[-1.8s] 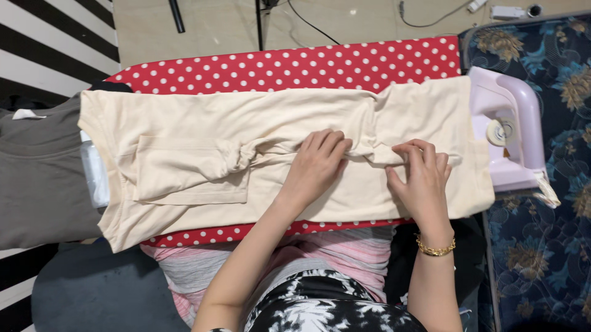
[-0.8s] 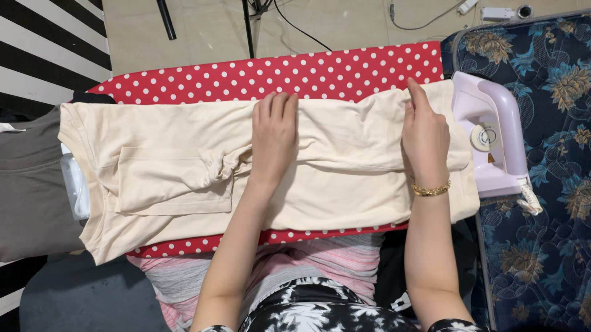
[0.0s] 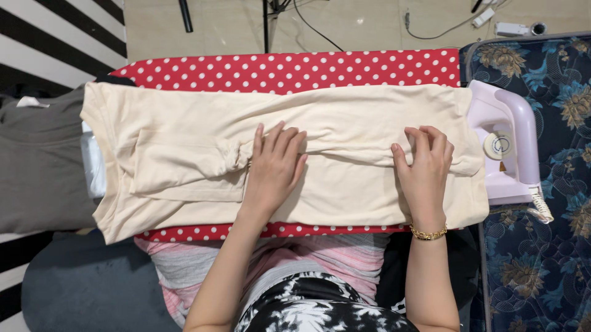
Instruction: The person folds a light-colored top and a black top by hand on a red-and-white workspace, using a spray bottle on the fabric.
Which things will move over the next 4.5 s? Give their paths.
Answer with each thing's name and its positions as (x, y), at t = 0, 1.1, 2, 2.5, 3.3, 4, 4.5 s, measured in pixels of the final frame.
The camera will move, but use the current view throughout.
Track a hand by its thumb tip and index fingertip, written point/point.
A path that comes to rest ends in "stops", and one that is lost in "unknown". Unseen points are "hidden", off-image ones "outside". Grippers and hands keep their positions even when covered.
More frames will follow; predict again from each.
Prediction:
cream T-shirt: (286, 159) (285, 156) (285, 158) (274, 154) (277, 158) (283, 158) (260, 161)
left hand: (304, 157)/(301, 133) (236, 127)/(234, 114) (309, 146)/(303, 121) (391, 180)/(398, 146) (354, 192)/(361, 159) (436, 202)/(437, 159) (348, 152)/(360, 128)
right hand: (393, 148)/(407, 130) (348, 127)/(345, 115) (374, 146)/(390, 124) (419, 172)/(455, 160) (427, 165)/(459, 165) (468, 156)/(480, 147) (380, 147)/(397, 119)

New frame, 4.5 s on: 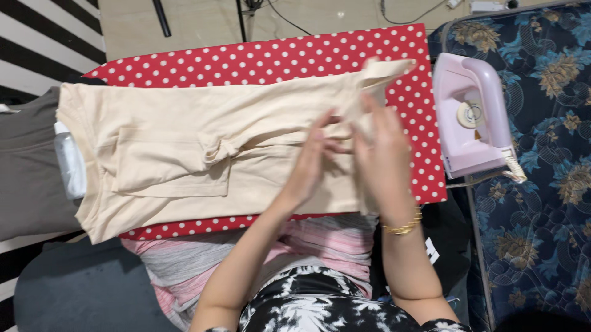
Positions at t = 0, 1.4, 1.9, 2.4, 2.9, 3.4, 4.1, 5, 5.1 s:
cream T-shirt: (235, 152) (228, 154) (231, 155) (227, 154) (230, 153) (223, 155) (219, 157) stops
left hand: (322, 135)/(333, 112) (259, 165)/(254, 146) (264, 161)/(258, 146) (270, 157)/(264, 150) (271, 157)/(265, 150) (278, 152)/(272, 148) (278, 147)/(262, 132) (272, 133)/(247, 109) (277, 120)/(244, 92)
right hand: (352, 127)/(365, 98) (266, 132)/(284, 125) (284, 128)/(292, 130) (274, 139)/(289, 133) (276, 140)/(288, 140) (297, 134)/(303, 135) (302, 155)/(301, 149) (320, 145)/(322, 135) (317, 135)/(323, 117)

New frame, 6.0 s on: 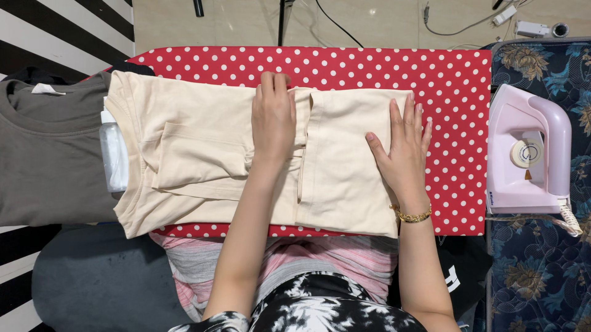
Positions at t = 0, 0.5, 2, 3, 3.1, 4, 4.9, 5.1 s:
cream T-shirt: (263, 157) (265, 160) (307, 171) (293, 173) (293, 171) (268, 172) (284, 171) (322, 168)
left hand: (293, 93)/(288, 86) (326, 186)/(319, 150) (402, 186)/(387, 143) (266, 163)/(280, 143) (266, 160)/(268, 142) (189, 169)/(196, 151) (276, 192)/(247, 159) (310, 190)/(283, 156)
right hand: (365, 135)/(392, 101) (364, 174)/(397, 142) (441, 176)/(436, 169) (281, 185)/(286, 151) (268, 187)/(272, 151) (209, 193)/(212, 156) (332, 169)/(330, 159) (368, 163)/(369, 144)

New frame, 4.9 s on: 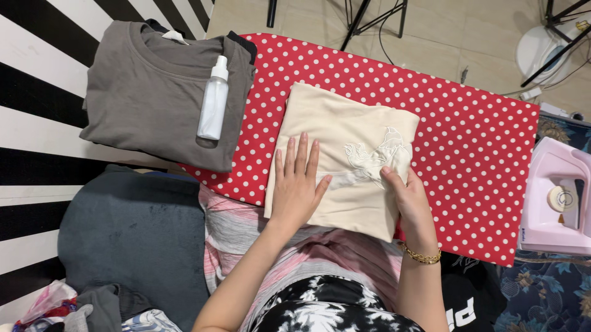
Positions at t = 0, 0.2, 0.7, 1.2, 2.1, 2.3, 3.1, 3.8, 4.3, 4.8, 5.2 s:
cream T-shirt: (342, 161) (379, 165) (441, 171) (339, 143) (331, 152) (326, 153) (331, 158) (331, 165) (337, 167) (331, 162) (331, 162)
left hand: (330, 177)/(315, 141) (363, 183)/(347, 146) (399, 182)/(395, 150) (266, 145)/(255, 117) (318, 131)/(305, 98) (317, 164)/(288, 134) (311, 144)/(296, 111) (318, 159)/(305, 126) (276, 172)/(266, 152) (253, 161)/(242, 141) (230, 122)/(196, 94)
right hand: (387, 169)/(381, 162) (425, 167)/(425, 153) (466, 160)/(471, 143) (282, 138)/(297, 126) (367, 165)/(384, 156) (368, 143)/(378, 129) (362, 164)/(400, 139) (399, 117)/(403, 120) (382, 183)/(400, 183) (362, 171)/(374, 158) (291, 158)/(296, 147)

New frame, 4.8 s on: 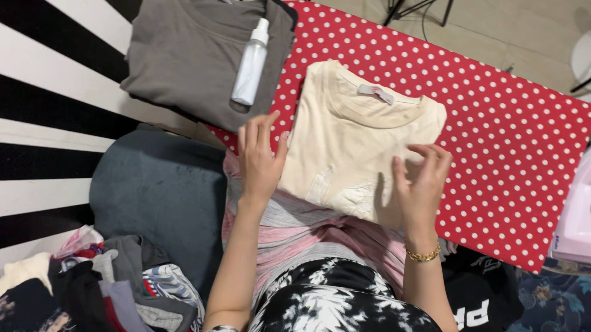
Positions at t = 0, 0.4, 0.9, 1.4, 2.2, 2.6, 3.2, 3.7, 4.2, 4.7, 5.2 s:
cream T-shirt: (360, 148) (360, 148) (360, 148) (360, 148) (345, 137) (241, 56) (228, 72) (211, 64) stops
small clear spray bottle: (250, 66) (255, 61) (341, 127) (394, 167) (377, 149) (279, 78) (262, 85) stops
black PRO7 T-shirt: (476, 300) (476, 300) (476, 300) (476, 300) (476, 300) (476, 300) (476, 300) (476, 300) (476, 300) (476, 300) (529, 320)
left hand: (283, 136)/(275, 114) (264, 94)/(236, 61) (339, 159)/(321, 123) (317, 145)/(293, 116) (292, 124)/(281, 108) (151, 30)/(134, 11) (212, 64)/(183, 30) (264, 91)/(247, 54) (381, 178)/(386, 154) (475, 243)/(486, 230) (489, 243)/(502, 235)
right hand: (394, 160)/(409, 148) (323, 137)/(329, 127) (350, 137)/(351, 119) (387, 166)/(421, 151) (373, 147)/(396, 137) (276, 81)/(302, 64) (267, 83)/(283, 84) (293, 103)/(298, 91) (395, 169)/(393, 166) (499, 236)/(495, 238) (481, 264)/(498, 266)

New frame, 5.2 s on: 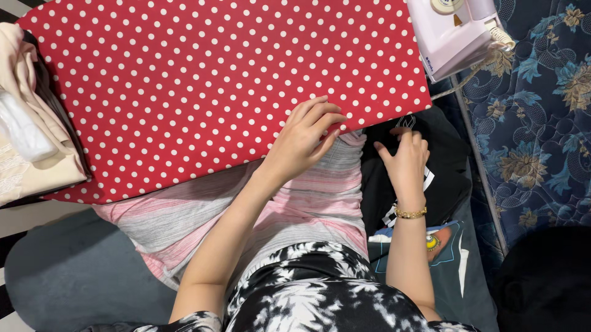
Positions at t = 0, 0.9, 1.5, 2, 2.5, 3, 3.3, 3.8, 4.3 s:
black PRO7 T-shirt: (420, 175) (378, 204) (274, 163) (213, 139) (229, 127) (226, 130) (227, 129) (226, 138) (192, 164)
left hand: (338, 133)/(342, 118) (308, 152)/(313, 128) (227, 122)/(229, 111) (147, 105)/(118, 79) (169, 158)/(159, 134) (183, 114)/(160, 85) (189, 164)/(162, 138) (183, 178)/(166, 160) (188, 130)/(151, 85)
right hand: (379, 142)/(394, 134) (349, 99)/(360, 101) (209, 59)/(218, 59) (224, 126)/(243, 84) (211, 88)/(205, 48) (238, 126)/(268, 79) (215, 110)/(212, 55) (275, 67)/(283, 47) (236, 143)/(232, 127)

